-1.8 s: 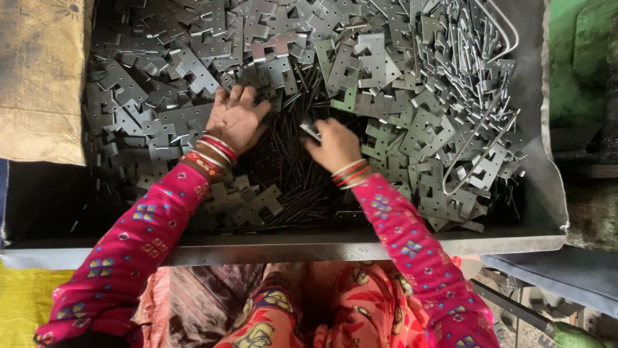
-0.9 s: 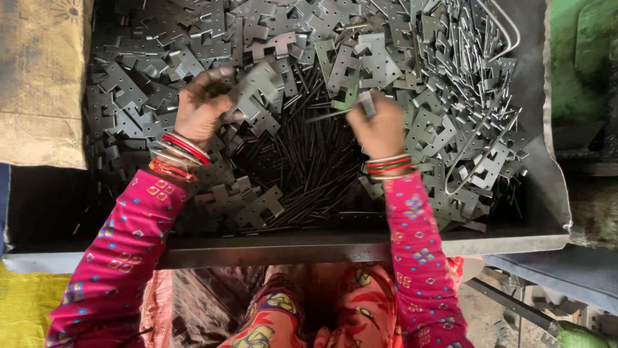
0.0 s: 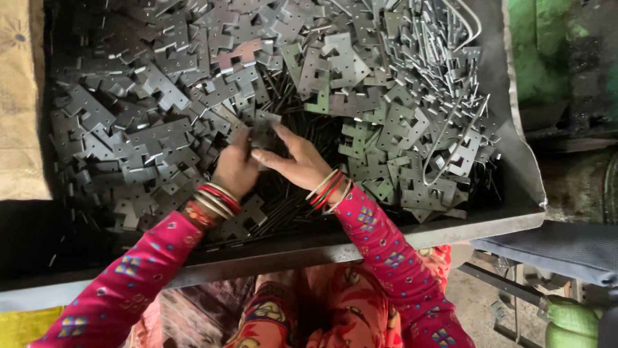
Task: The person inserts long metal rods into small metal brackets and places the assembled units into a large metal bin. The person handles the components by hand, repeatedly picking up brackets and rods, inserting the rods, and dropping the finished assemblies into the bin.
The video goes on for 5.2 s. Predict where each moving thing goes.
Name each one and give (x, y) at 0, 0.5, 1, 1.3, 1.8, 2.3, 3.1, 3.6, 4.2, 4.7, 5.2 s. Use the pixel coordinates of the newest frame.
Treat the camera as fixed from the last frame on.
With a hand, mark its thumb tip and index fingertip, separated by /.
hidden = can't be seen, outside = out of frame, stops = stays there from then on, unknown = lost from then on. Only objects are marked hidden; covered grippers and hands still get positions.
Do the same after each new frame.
notched metal bracket: (257, 137) (259, 141) (260, 142) (259, 140) (243, 115) (251, 121) (259, 131) (261, 134) (260, 134) (220, 79) hidden
notched metal bracket: (267, 128) (267, 139) (268, 140) (267, 138) (251, 112) (259, 117) (266, 127) (268, 131) (267, 130) (227, 75) hidden
notched metal bracket: hidden (342, 94) (349, 91) (379, 122) (284, 154) (290, 150) (306, 141) (373, 145) (286, 221) stops
left hand: (260, 151)/(256, 128) (257, 150)/(256, 133) (257, 151)/(256, 132) (256, 149)/(254, 131) (238, 131)/(235, 112) (244, 135)/(239, 114) (252, 144)/(249, 127) (253, 145)/(247, 124) (251, 144)/(250, 124) (198, 121)/(195, 91) outside
right hand: (262, 153)/(269, 131) (326, 114)/(328, 101) (371, 83)/(370, 85) (384, 91)/(371, 98) (278, 161)/(293, 148) (289, 165)/(303, 151) (303, 146)/(315, 137) (384, 118)/(374, 119) (289, 226)/(285, 213) (286, 225)/(283, 208) (288, 224)/(287, 208)

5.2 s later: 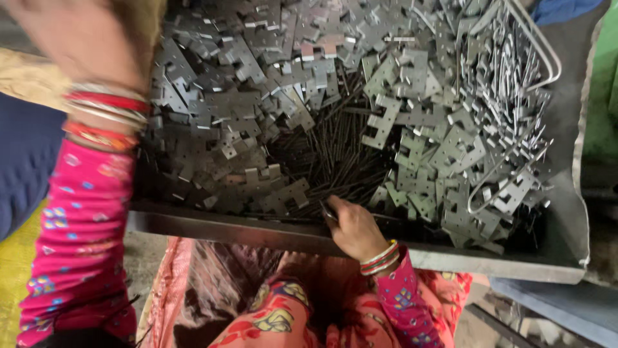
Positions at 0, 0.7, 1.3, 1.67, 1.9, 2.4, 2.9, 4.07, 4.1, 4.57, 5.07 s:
notched metal bracket: (328, 211) (339, 203) (346, 194) (304, 119) hidden hidden hidden hidden hidden hidden hidden
notched metal bracket: hidden (287, 140) (331, 172) (297, 117) hidden hidden hidden hidden hidden hidden hidden
notched metal bracket: (381, 122) (381, 122) (381, 122) (381, 122) (374, 124) (385, 145) (412, 154) (363, 148) (347, 150) (249, 51) hidden
notched metal bracket: hidden hidden hidden hidden hidden hidden hidden (306, 137) (316, 153) (242, 54) hidden
left hand: (123, 14)/outside (294, 155)/(294, 146) (338, 188)/(339, 165) (274, 146)/(285, 117) (110, 29)/outside (264, 117)/(260, 102) (283, 174)/(289, 167) (315, 161)/(312, 129) (323, 173)/(317, 138) (208, 96)/(214, 65) (156, 77)/(133, 40)
right hand: (328, 215)/(330, 199) (332, 208)/(332, 200) (359, 173)/(349, 161) (350, 161)/(362, 145) (366, 149)/(372, 133) (373, 148)/(378, 138) (404, 134)/(394, 135) (363, 137)/(348, 128) (352, 138)/(339, 129) (396, 142)/(415, 134) (390, 143)/(392, 138)

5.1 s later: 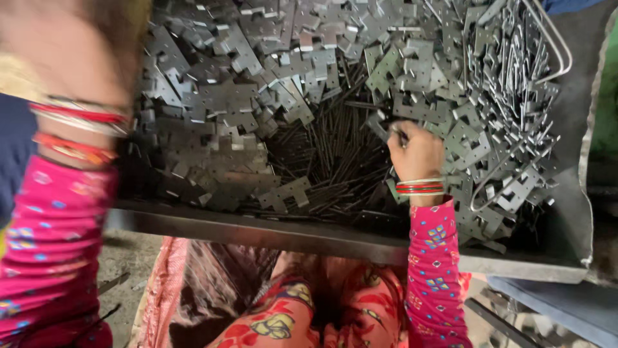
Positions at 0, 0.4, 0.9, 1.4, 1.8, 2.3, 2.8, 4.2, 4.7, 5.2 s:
notched metal bracket: (384, 128) (443, 139) (314, 154) (449, 127) (345, 134) (318, 142) hidden hidden hidden hidden
notched metal bracket: (285, 194) (297, 191) (293, 153) (293, 115) (332, 150) (316, 143) hidden hidden hidden hidden
notched metal bracket: hidden hidden hidden hidden hidden hidden (411, 139) (327, 151) (359, 135) (408, 136)
left hand: (144, 58)/(116, 15) (289, 178)/(285, 175) (296, 167)/(295, 153) (283, 119)/(286, 109) (327, 164)/(324, 131) (302, 158)/(304, 132) (52, 18)/(45, 7) (263, 118)/(267, 96) (250, 119)/(260, 94) (264, 114)/(272, 96)
right hand: (391, 135)/(394, 129) (469, 123)/(442, 122) (325, 164)/(332, 156) (429, 119)/(418, 122) (343, 135)/(333, 126) (386, 172)/(409, 174) (443, 152)/(441, 152) (327, 166)/(336, 154) (352, 140)/(360, 136) (392, 129)/(383, 130)

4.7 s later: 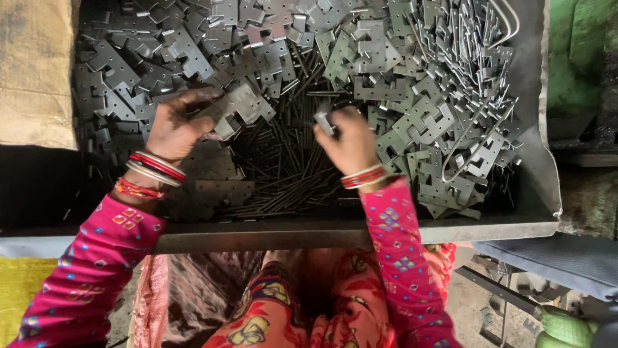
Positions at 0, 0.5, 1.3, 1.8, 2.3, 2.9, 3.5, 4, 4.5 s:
notched metal bracket: (325, 123) (372, 117) (352, 109) (326, 130) (305, 119) hidden hidden hidden hidden
notched metal bracket: (237, 108) (232, 103) (242, 109) (243, 111) (291, 145) hidden hidden hidden hidden
notched metal bracket: hidden hidden hidden hidden hidden hidden (429, 122) (286, 183) (262, 190)
notched metal bracket: (224, 191) (224, 191) (224, 191) (224, 191) (224, 191) (224, 191) (234, 178) (242, 167) (225, 138)
left hand: (211, 122)/(218, 95) (221, 114)/(227, 95) (231, 120)/(234, 100) (235, 124)/(237, 107) (293, 157)/(288, 130) outside (225, 179)/(226, 160) (227, 168)/(233, 148) (233, 146)/(234, 132)
right hand: (318, 129)/(327, 124) (355, 113)/(347, 115) (331, 122)/(332, 112) (317, 141)/(312, 132) (297, 127)/(300, 112) (375, 154)/(391, 135) (438, 134)/(438, 108) (294, 189)/(293, 179) (273, 196)/(266, 190)

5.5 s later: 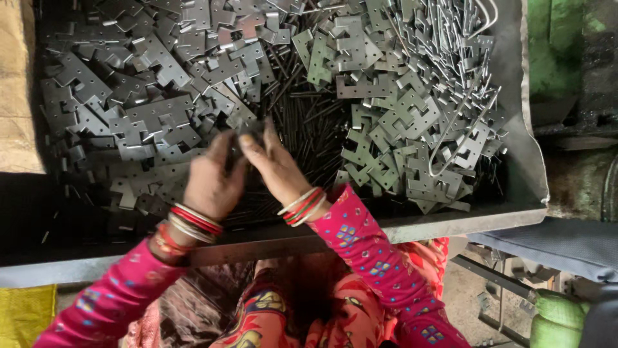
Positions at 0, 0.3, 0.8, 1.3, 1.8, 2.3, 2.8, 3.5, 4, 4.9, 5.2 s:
notched metal bracket: (251, 130) (59, 11) hidden hidden hidden hidden hidden hidden hidden hidden hidden
notched metal bracket: (235, 145) (58, 17) hidden hidden hidden hidden hidden hidden hidden hidden hidden
notched metal bracket: hidden hidden (349, 132) (343, 124) (343, 127) (371, 148) (300, 183) (322, 150) (272, 152) hidden hidden
notched metal bracket: hidden hidden hidden hidden hidden (219, 143) (232, 139) (273, 150) (263, 149) hidden hidden
notched metal bracket: hidden hidden hidden hidden hidden hidden hidden hidden (353, 165) (355, 162) (398, 160)
left hand: (246, 155)/(242, 128) (38, 95)/(32, 62) (42, 97)/(8, 67) (214, 185)/(220, 157) (212, 177)/(221, 160) (230, 150)/(222, 143) (219, 151)/(215, 123) (280, 175)/(270, 141) (254, 162)/(256, 139) outside (193, 119)/(177, 93)
right hand: (246, 138)/(252, 118) (318, 146)/(330, 129) (346, 136)/(355, 134) (364, 130)/(368, 126) (375, 130)/(371, 125) (356, 142)/(342, 137) (309, 191)/(307, 181) (311, 142)/(297, 143) (337, 172)/(353, 162) (344, 173)/(352, 165) (442, 141)/(404, 132)

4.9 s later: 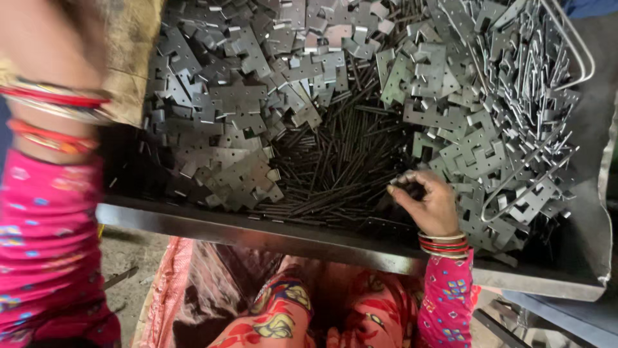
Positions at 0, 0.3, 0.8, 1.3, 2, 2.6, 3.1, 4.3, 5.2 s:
bent metal wire loop: (522, 184) (522, 184) (522, 184) (522, 184) (522, 184) (522, 184) (522, 184) (529, 178) (609, 146)
notched metal bracket: (406, 184) (458, 192) (335, 186) (346, 176) (336, 146) hidden hidden hidden hidden
notched metal bracket: hidden hidden (248, 99) (266, 102) (326, 138) hidden hidden hidden hidden
left hand: (138, 11)/(130, 0) (263, 112)/(255, 87) (250, 107)/(236, 90) (268, 93)/(265, 85) (312, 155)/(317, 124) (111, 44)/(85, 12) (284, 196)/(277, 184) (257, 188)/(254, 179) (274, 187)/(266, 178)
right hand: (392, 193)/(401, 187) (510, 182)/(470, 165) (341, 195)/(344, 182) (346, 190)/(353, 183) (351, 162)/(342, 142) (292, 230)/(300, 212) (299, 216)/(309, 200) (500, 179)/(510, 190) (513, 203)/(529, 190)

